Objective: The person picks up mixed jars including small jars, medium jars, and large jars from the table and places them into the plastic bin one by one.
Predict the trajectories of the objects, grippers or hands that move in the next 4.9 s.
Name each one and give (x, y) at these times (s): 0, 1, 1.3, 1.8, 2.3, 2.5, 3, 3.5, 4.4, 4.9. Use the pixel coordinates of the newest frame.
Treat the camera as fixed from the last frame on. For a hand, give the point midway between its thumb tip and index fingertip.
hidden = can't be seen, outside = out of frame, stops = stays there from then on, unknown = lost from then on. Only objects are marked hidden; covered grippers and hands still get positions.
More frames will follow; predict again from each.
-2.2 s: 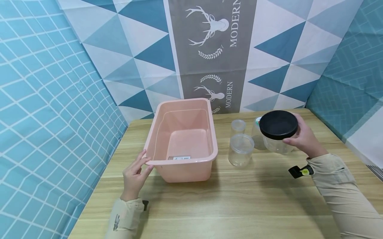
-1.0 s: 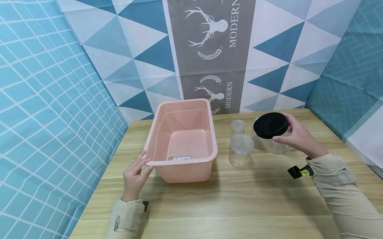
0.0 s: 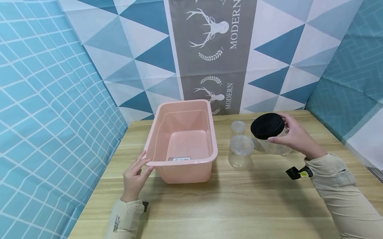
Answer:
clear jar with black lid: (271, 134) (265, 137) (261, 136) (255, 137) (252, 137) (252, 136) (248, 132) (246, 132) (241, 129) (236, 129)
right hand: (269, 127) (262, 130) (259, 130) (251, 130) (247, 131) (245, 129) (240, 126) (238, 125) (233, 122) (228, 122)

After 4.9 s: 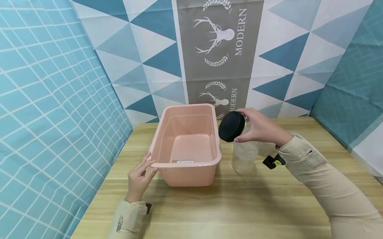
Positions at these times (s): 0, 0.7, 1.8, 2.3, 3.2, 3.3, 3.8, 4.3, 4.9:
clear jar with black lid: (241, 133) (233, 132) (221, 131) (210, 134) (201, 133) (200, 133) (197, 138) (194, 137) (189, 145)
right hand: (233, 125) (225, 125) (210, 125) (198, 130) (188, 130) (187, 130) (184, 137) (179, 136) (179, 133)

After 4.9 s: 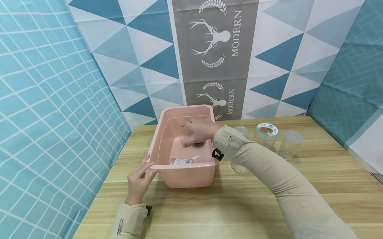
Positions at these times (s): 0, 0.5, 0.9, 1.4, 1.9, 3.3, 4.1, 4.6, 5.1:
clear jar with black lid: (186, 146) (181, 153) stops
right hand: (177, 134) (184, 129) (195, 125) (211, 117) (237, 114) (309, 124) (300, 131) (292, 140) (289, 141)

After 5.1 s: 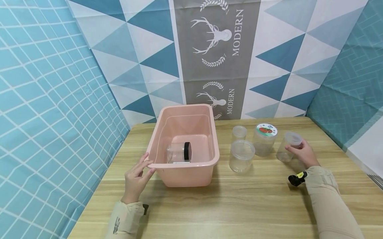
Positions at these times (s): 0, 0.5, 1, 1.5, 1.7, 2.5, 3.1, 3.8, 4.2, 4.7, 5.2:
tall clear jar with translucent lid: (289, 147) (290, 146) (288, 143) (289, 141) (288, 140) (290, 136) (290, 133) (292, 132) (292, 129) (289, 127) (286, 124)
right hand: (289, 142) (289, 139) (288, 137) (290, 135) (290, 133) (289, 129) (290, 126) (292, 124) (291, 122) (287, 119) (283, 118)

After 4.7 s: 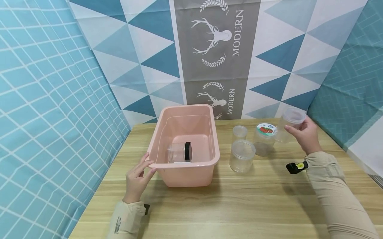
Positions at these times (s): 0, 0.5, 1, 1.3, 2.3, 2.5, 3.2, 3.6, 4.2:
tall clear jar with translucent lid: (289, 127) (286, 124) (282, 126) (282, 126) (281, 125) (279, 123) (273, 122) (270, 123) (265, 124)
right hand: (287, 119) (283, 118) (280, 120) (280, 119) (280, 119) (278, 117) (271, 117) (268, 117) (263, 117)

